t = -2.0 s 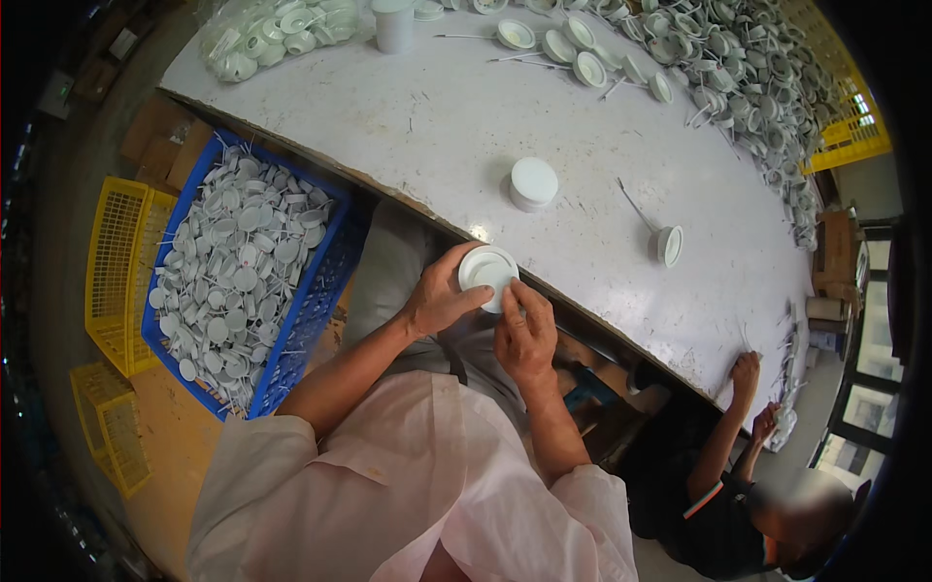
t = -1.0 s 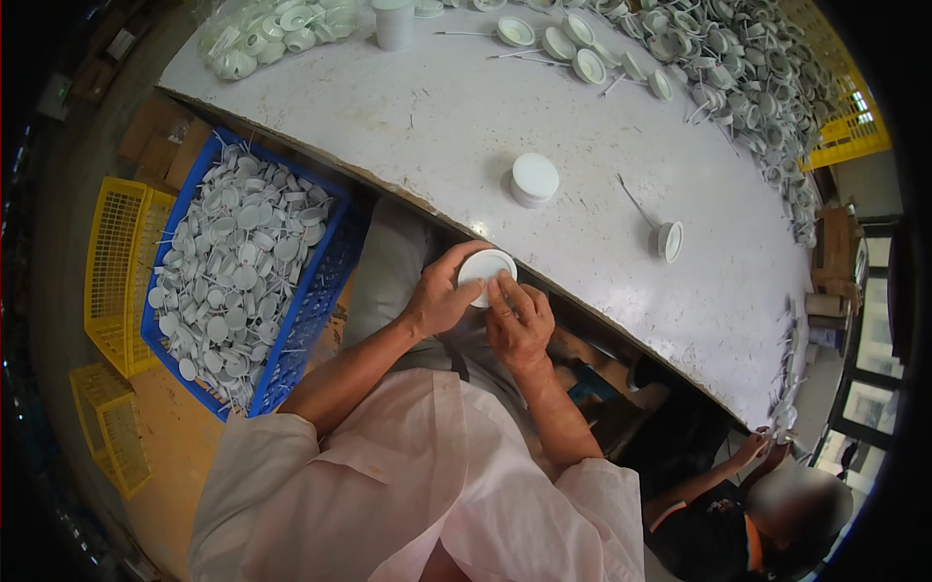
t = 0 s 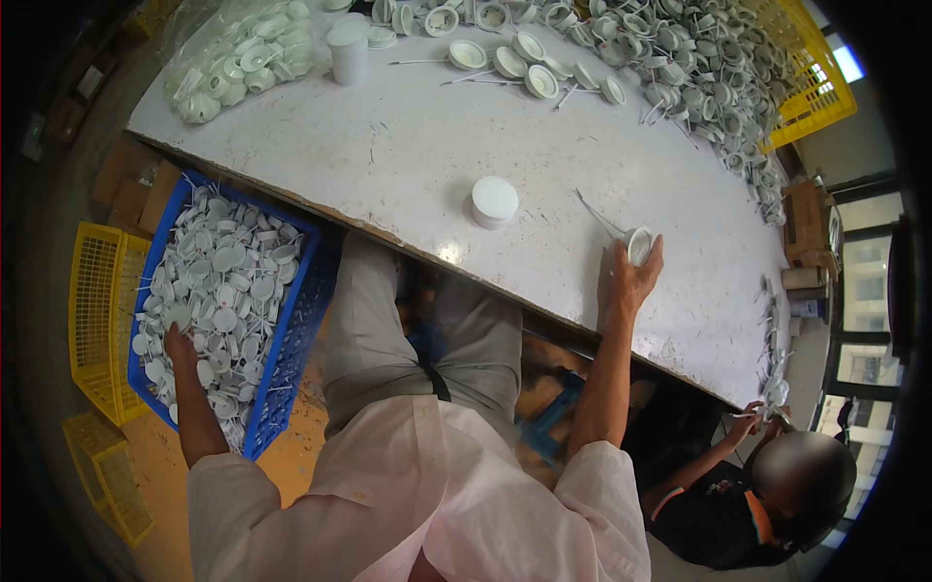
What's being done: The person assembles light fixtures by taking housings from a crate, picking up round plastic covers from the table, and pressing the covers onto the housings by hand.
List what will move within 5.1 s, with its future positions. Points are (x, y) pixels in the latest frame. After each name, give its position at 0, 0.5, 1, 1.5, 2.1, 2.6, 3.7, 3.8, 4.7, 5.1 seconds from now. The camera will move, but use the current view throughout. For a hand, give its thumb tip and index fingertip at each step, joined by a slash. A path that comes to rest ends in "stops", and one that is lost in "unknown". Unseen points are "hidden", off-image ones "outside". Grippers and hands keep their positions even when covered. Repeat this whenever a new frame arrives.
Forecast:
white round light housing with wire: (638, 247) (589, 275) (443, 293) (421, 285) (427, 289) (431, 292) (451, 295) stops
white round plastic cover: (495, 196) (495, 196) (495, 196) (495, 196) (508, 201) (528, 226) (459, 296) (454, 296) (445, 296) (447, 299)
left hand: (175, 321)/(174, 315) (384, 339)/(375, 284) (455, 339)/(448, 256) (435, 325)/(423, 252) unknown
right hand: (620, 244)/(660, 240) (559, 282)/(630, 250) (469, 317)/(496, 245) (506, 205)/(522, 222) (529, 209)/(528, 223) (534, 238)/(539, 236) (473, 296)/(477, 291) (468, 297)/(474, 289) (459, 293)/(472, 293) (458, 294)/(474, 303)

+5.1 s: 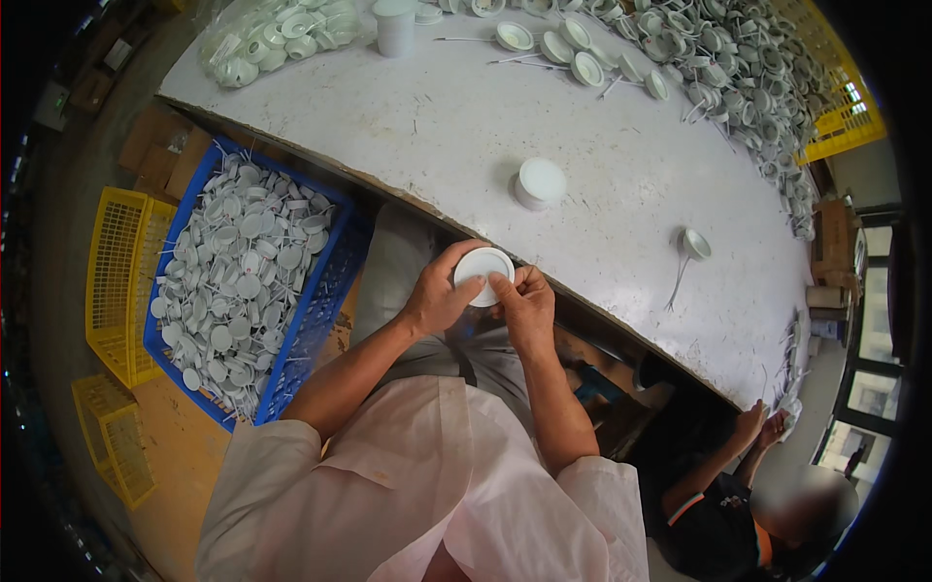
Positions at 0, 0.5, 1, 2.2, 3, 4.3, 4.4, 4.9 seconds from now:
white round light housing with wire: (484, 276) (285, 235) hidden hidden hidden hidden hidden hidden
white round plastic cover: (484, 276) (285, 235) hidden hidden hidden hidden hidden hidden
white round light housing with wire: (696, 243) (696, 243) (680, 233) (438, 263) (509, 256) (503, 267) (502, 270) (317, 213)
white round plastic cover: (543, 179) (543, 179) (543, 179) (557, 196) (518, 268) (495, 268) (493, 270) (316, 214)
left hand: (481, 279)/(482, 247) (276, 240)/(275, 227) (248, 278)/(244, 268) (472, 303)/(448, 243) (507, 293)/(494, 230) (486, 267)/(492, 239) (485, 271)/(494, 242) (306, 217)/(309, 204)
right hand: (494, 273)/(508, 283) (678, 270)/(689, 275) (656, 277)/(654, 276) (571, 198)/(567, 215) (533, 296)/(529, 269) (502, 301)/(499, 274) (496, 301)/(498, 278) (552, 275)/(566, 249)

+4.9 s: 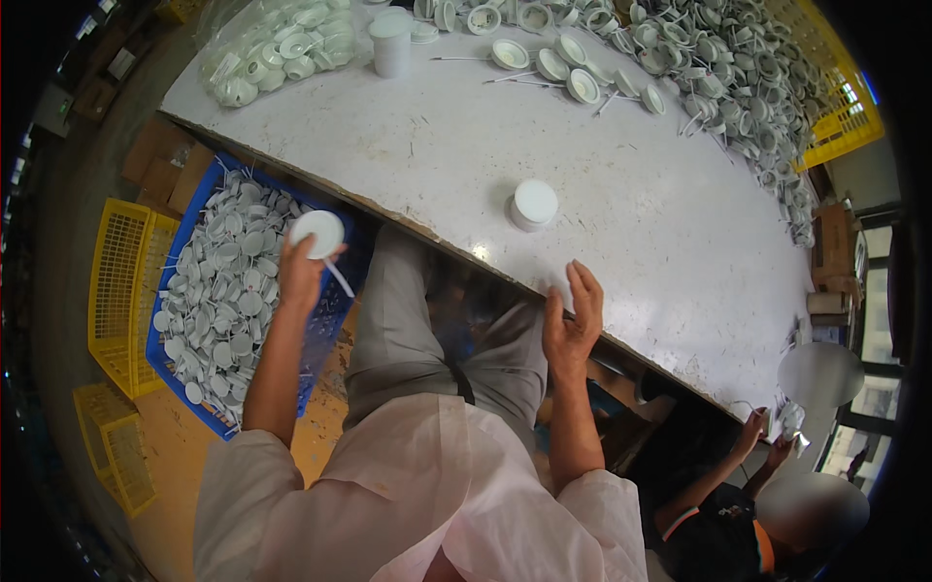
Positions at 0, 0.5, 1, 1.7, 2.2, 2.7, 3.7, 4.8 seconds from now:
white round light housing with wire: hidden hidden (730, 276) (728, 288) (583, 319) (500, 290) (488, 293) (504, 293)
white round plastic cover: (536, 201) (536, 201) (536, 201) (536, 201) (536, 201) (536, 201) (555, 245) (505, 295)
left hand: (306, 237)/(309, 224) (191, 322)/(191, 325) (248, 317)/(248, 316) (383, 324)/(387, 314) (562, 356)/(578, 277) (501, 332)/(493, 265) (490, 330)/(478, 268) (499, 303)/(498, 269)
right hand: (548, 295)/(562, 269) (586, 303)/(600, 283) (702, 293)/(732, 300) (711, 282)/(755, 290) (564, 345)/(627, 294) (560, 246)/(576, 225) (567, 250)/(564, 245) (515, 325)/(507, 302)

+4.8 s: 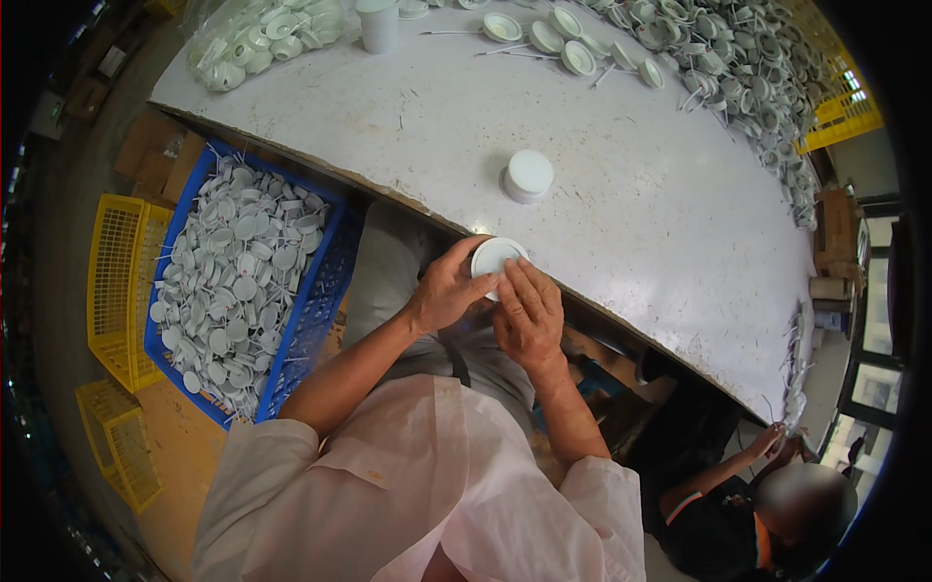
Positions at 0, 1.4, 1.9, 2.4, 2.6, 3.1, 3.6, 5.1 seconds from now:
white round light housing with wire: (499, 268) (279, 243) hidden hidden hidden hidden hidden hidden
white round plastic cover: (499, 269) (278, 243) hidden hidden hidden hidden hidden hidden
white round light housing with wire: hidden hidden hidden hidden hidden (736, 257) (736, 257) (599, 268)
white round plastic cover: (530, 170) (530, 170) (534, 174) (551, 184) (560, 201) (536, 272) (709, 243) (651, 324)
left hand: (494, 278)/(493, 243) (276, 245)/(270, 237) (195, 321)/(182, 324) (301, 291)/(295, 277) (365, 286)/(369, 275) (515, 275)/(516, 279) (484, 292)/(489, 293) (599, 307)/(604, 247)
right hand: (511, 302)/(502, 277) (554, 226)/(573, 200) (542, 182)/(562, 178) (571, 193)/(570, 196) (573, 210)/(569, 213) (543, 267)/(539, 268) (710, 238)/(714, 242) (645, 340)/(644, 322)

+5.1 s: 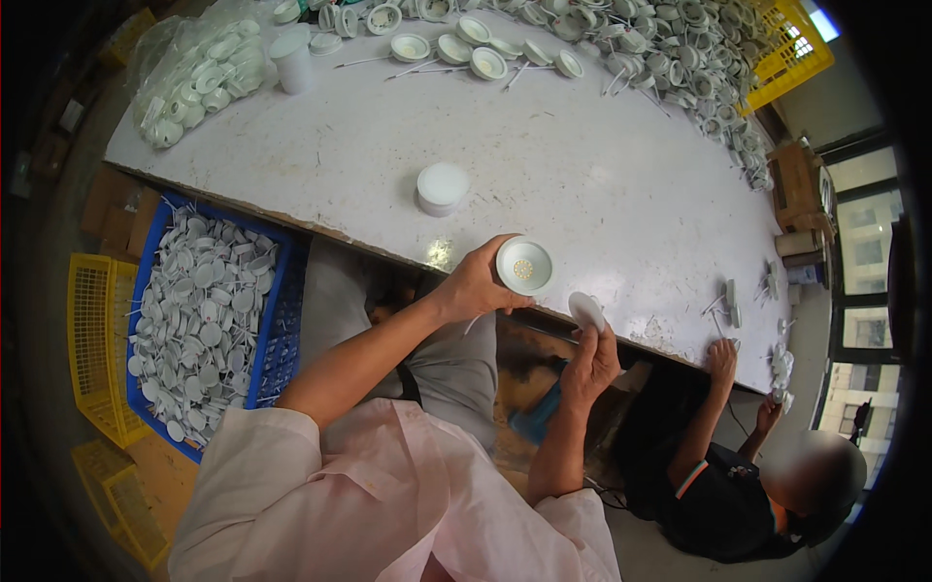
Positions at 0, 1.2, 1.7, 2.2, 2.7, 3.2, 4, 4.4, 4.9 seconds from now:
white round light housing with wire: (524, 266) (465, 284) (461, 285) (454, 288) (372, 265) (173, 319) hidden hidden hidden
white round plastic cover: (587, 313) (465, 284) (459, 285) (453, 288) (378, 265) (177, 321) hidden hidden hidden
white round plastic cover: (443, 183) (443, 183) (443, 183) (443, 183) (443, 183) (443, 183) (470, 210) (442, 267) (471, 285)
left hand: (529, 304)/(527, 244) (461, 301)/(475, 266) (456, 293)/(470, 262) (447, 295)/(456, 257) (379, 268)/(369, 241) (175, 323)/(170, 319) (306, 316)/(309, 305) (444, 270)/(446, 267) (429, 289)/(440, 294)
right hand: (586, 329)/(582, 312) (477, 318)/(476, 285) (470, 315)/(465, 283) (469, 313)/(456, 291) (474, 274)/(485, 244) (481, 218)/(496, 204) (489, 219)/(485, 220) (463, 273)/(460, 266) (488, 286)/(481, 286)

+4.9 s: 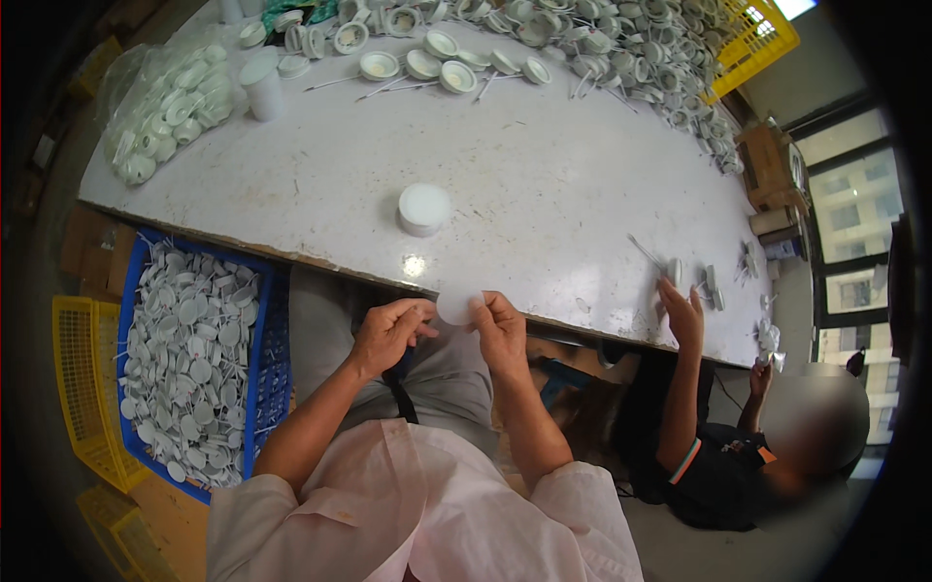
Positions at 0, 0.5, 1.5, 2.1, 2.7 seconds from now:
white round light housing with wire: (671, 274) (671, 274) (514, 276) (464, 318) (409, 331)
white round plastic cover: (460, 301) (630, 222) hidden (532, 314) (450, 303)
left hand: (419, 308)/(430, 312) (415, 332)/(423, 328) (521, 295)/(494, 245) (479, 339)/(475, 266) (456, 319)/(455, 276)
right hand: (476, 300)/(468, 300) (634, 216)/(637, 218) (483, 338)/(482, 331) (531, 332)/(534, 314) (477, 336)/(465, 311)

